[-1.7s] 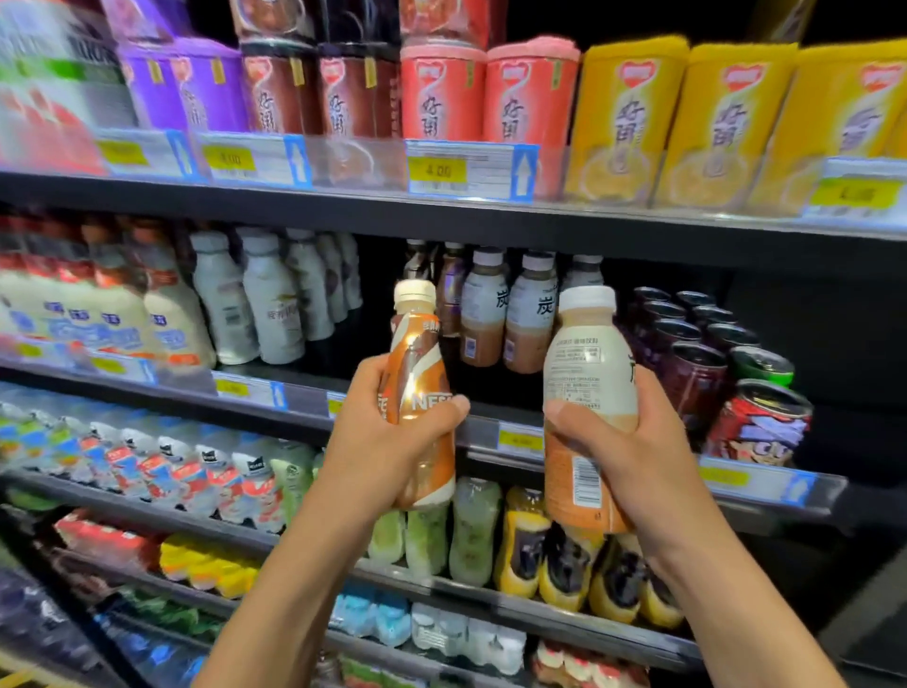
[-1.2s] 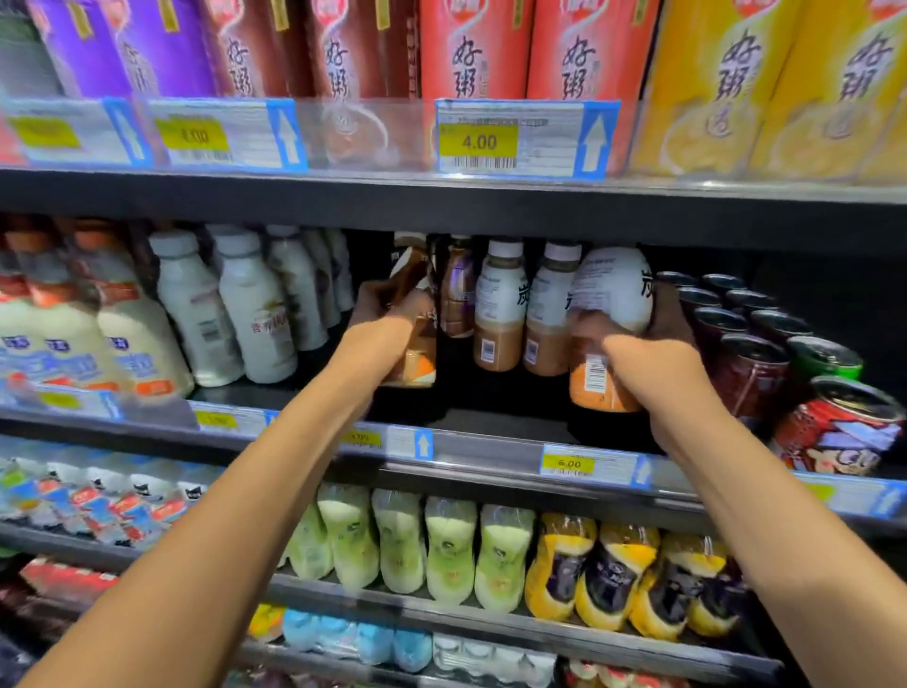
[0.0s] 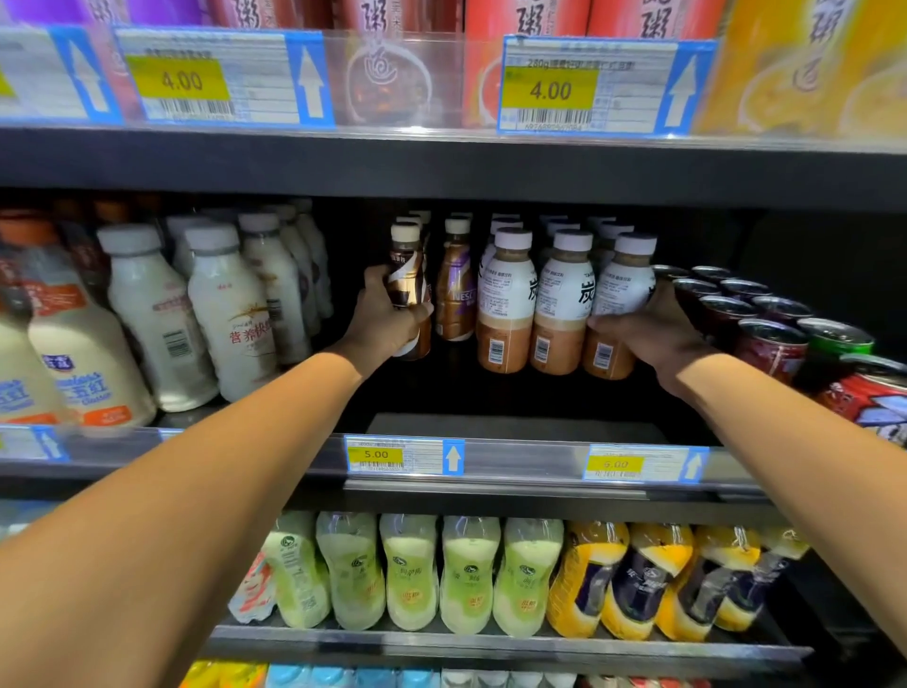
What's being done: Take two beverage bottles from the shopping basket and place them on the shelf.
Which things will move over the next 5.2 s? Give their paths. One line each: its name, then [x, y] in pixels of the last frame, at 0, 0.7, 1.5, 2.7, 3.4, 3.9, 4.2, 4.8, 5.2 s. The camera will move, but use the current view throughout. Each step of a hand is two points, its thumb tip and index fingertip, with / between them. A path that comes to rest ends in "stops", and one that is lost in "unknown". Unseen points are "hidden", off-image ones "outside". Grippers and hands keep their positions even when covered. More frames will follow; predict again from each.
left hand: [429, 305]/[392, 272] [435, 305]/[391, 279] outside/[852, 544] outside outside outside outside outside outside
right hand: [582, 323]/[616, 289] [579, 335]/[611, 323] outside outside outside outside outside outside outside

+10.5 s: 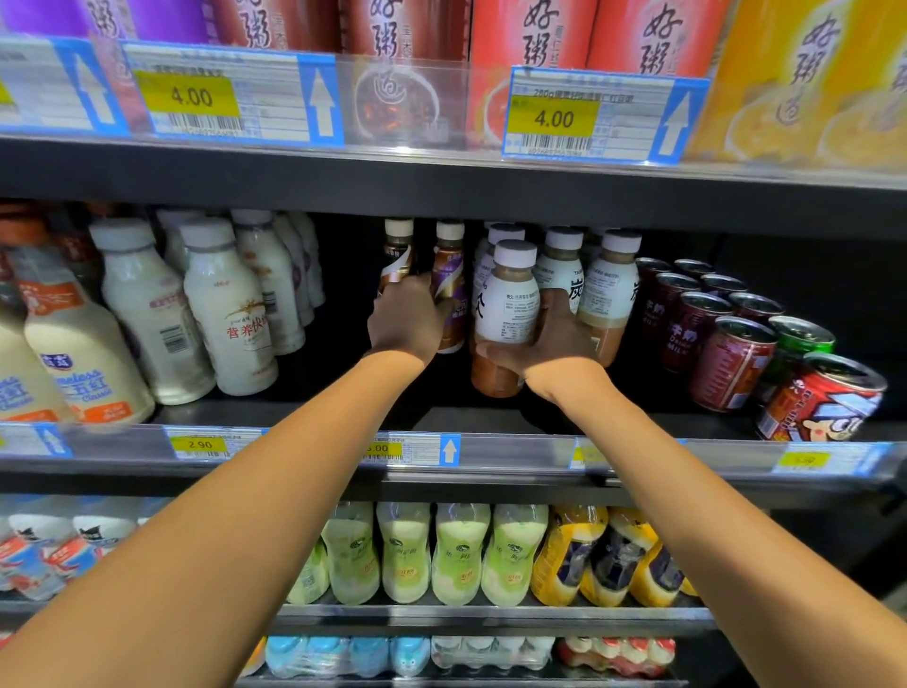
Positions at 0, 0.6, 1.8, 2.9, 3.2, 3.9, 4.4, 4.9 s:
left hand: [452, 296]/[438, 285] [447, 300]/[435, 293] outside outside outside outside outside outside
right hand: [478, 347]/[526, 303] [476, 348]/[526, 307] outside outside outside outside outside outside

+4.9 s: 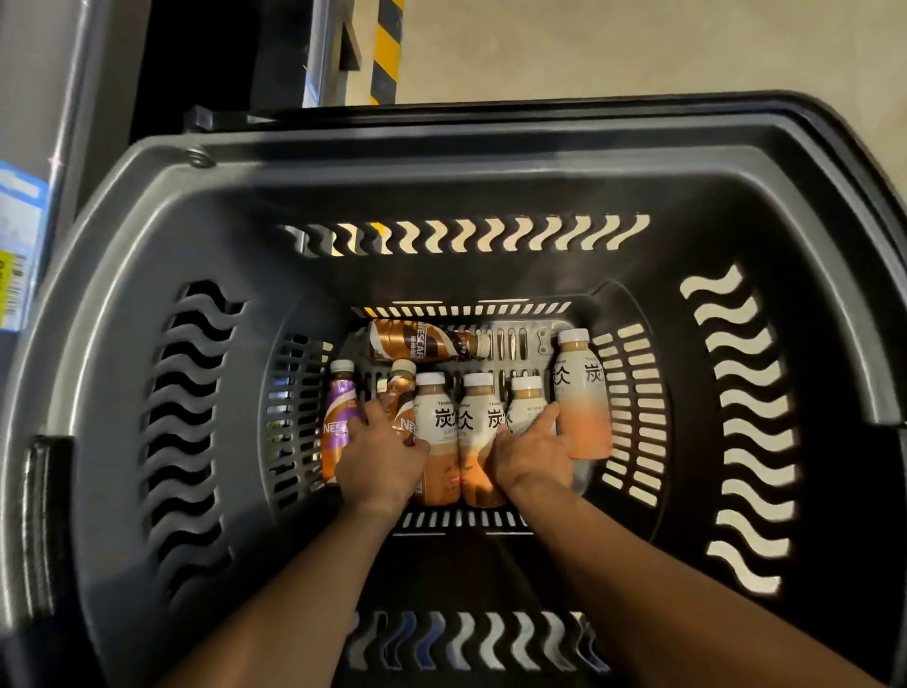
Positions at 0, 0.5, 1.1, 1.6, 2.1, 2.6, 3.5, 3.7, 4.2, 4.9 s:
brown Nescafe bottle: [401, 407] [394, 411] [489, 444] hidden hidden hidden hidden hidden hidden hidden
white and orange coffee bottle: [527, 418] [525, 420] [852, 489] hidden hidden hidden hidden hidden hidden hidden
left hand: [422, 437]/[378, 405] [423, 438]/[378, 403] [601, 475]/[453, 400] unknown
right hand: [510, 422]/[565, 399] [509, 435]/[536, 410] [709, 439]/[716, 414] unknown

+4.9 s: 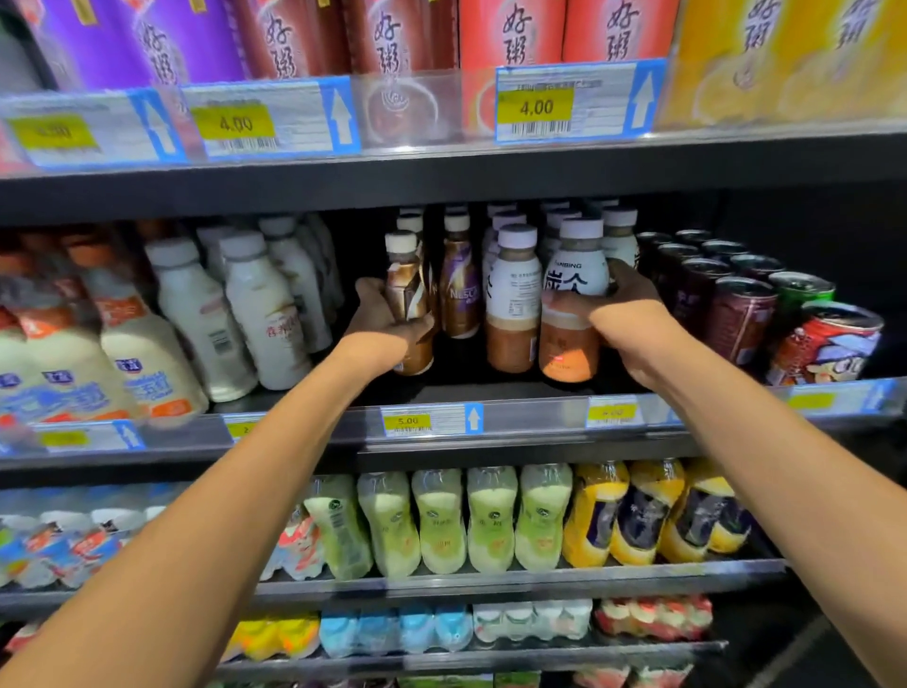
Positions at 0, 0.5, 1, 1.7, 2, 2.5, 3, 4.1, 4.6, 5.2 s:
left hand: [431, 317]/[390, 298] [429, 312]/[391, 285] [433, 311]/[392, 280] [429, 320]/[398, 339] [636, 407]/[624, 394] outside outside outside outside outside
right hand: [541, 300]/[560, 271] [539, 308]/[562, 274] [544, 309]/[571, 275] [590, 331]/[631, 348] [671, 392]/[694, 414] outside outside outside outside outside

